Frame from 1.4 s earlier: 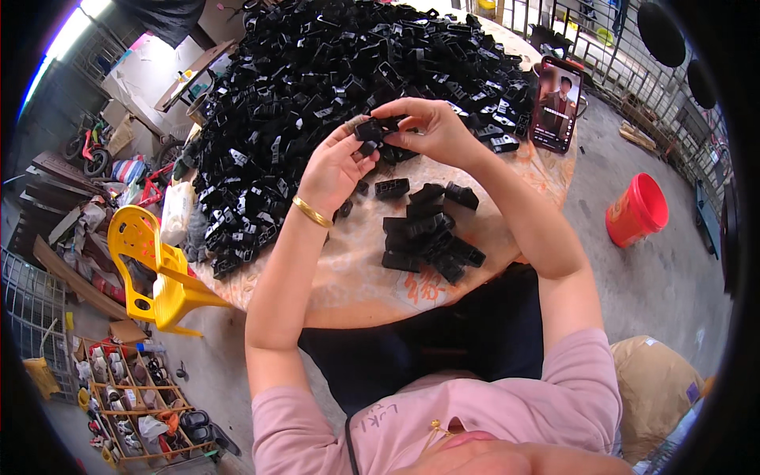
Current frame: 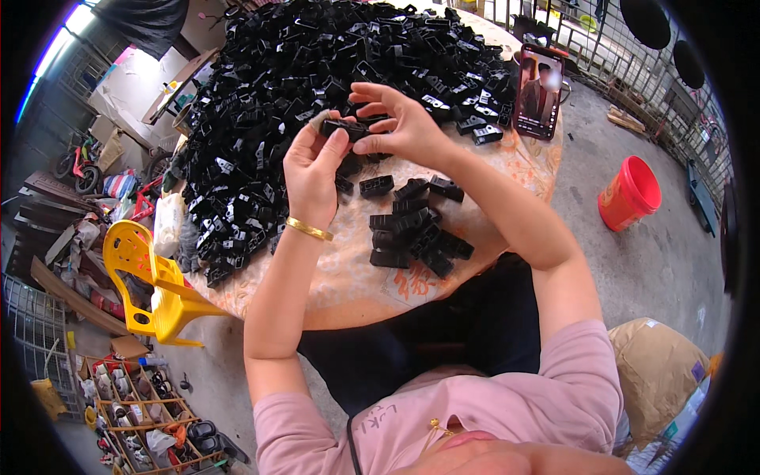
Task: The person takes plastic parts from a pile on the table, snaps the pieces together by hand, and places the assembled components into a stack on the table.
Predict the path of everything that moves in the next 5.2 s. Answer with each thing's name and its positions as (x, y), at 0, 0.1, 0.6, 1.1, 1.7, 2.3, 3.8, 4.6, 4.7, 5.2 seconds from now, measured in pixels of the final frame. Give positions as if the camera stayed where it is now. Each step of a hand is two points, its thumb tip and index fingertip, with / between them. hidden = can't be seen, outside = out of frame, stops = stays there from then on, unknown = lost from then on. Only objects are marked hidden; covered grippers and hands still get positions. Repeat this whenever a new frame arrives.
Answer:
black plastic clip: (343, 128) (353, 137) (448, 185) stops
black plastic insert: hidden hidden (423, 98) (372, 106) hidden hidden hidden hidden hidden hidden
black plastic frame piece: hidden hidden hidden hidden hidden hidden (365, 118) (373, 131) (394, 78) hidden
left hand: (340, 129)/(336, 111) (345, 131)/(343, 113) (405, 146)/(403, 131) (345, 125)/(351, 118) (347, 131)/(340, 114) (362, 140)/(353, 109) (356, 138)/(351, 126) (355, 133)/(361, 128) (345, 140)/(346, 132) (351, 136)/(329, 113)
right hand: (357, 142)/(351, 102) (369, 124)/(357, 96) (427, 103)/(418, 89) (381, 115)/(369, 92) (359, 134)/(359, 120) (374, 163)/(359, 132) (373, 122)/(369, 125) (378, 122)/(355, 126) (416, 74)/(380, 65) (364, 137)/(362, 130)

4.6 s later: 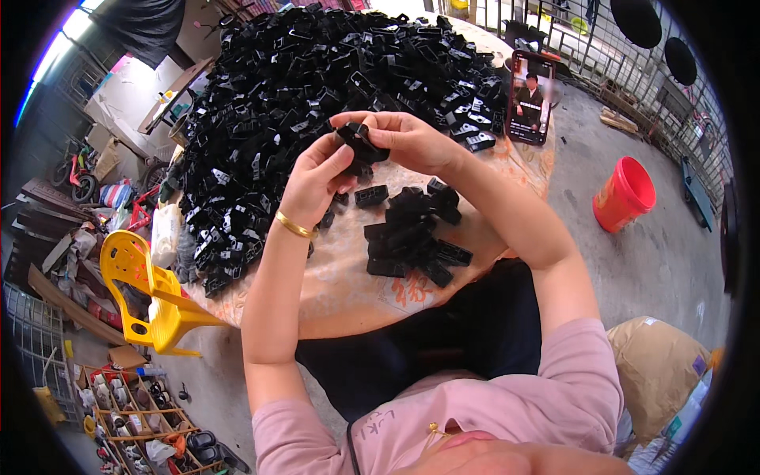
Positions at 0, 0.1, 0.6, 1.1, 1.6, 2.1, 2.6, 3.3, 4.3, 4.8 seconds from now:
black plastic housing: (350, 148) (351, 151) (339, 139) (337, 142) (341, 137) (342, 145) (404, 207) hidden hidden hidden
black plastic frame piece: (367, 141) (386, 89) hidden hidden hidden hidden hidden hidden hidden hidden
black plastic clip: hidden hidden hidden hidden hidden hidden (390, 148) (348, 140) (344, 154) hidden
left hand: (349, 144)/(355, 139) (339, 151)/(340, 142) (345, 147)/(322, 124) (354, 156)/(330, 116) (343, 150)/(325, 119) (344, 155)/(324, 115) (391, 197)/(396, 178) (344, 144)/(339, 125) (362, 157)/(356, 134) (332, 134)/(317, 115)
right hand: (372, 133)/(348, 137) (408, 84)/(373, 76) (357, 148)/(356, 140) (361, 151)/(359, 144) (359, 153)/(362, 141) (356, 161)/(355, 153) (395, 159)/(392, 142) (355, 144)/(347, 124) (364, 149)/(355, 130) (375, 177)/(363, 163)

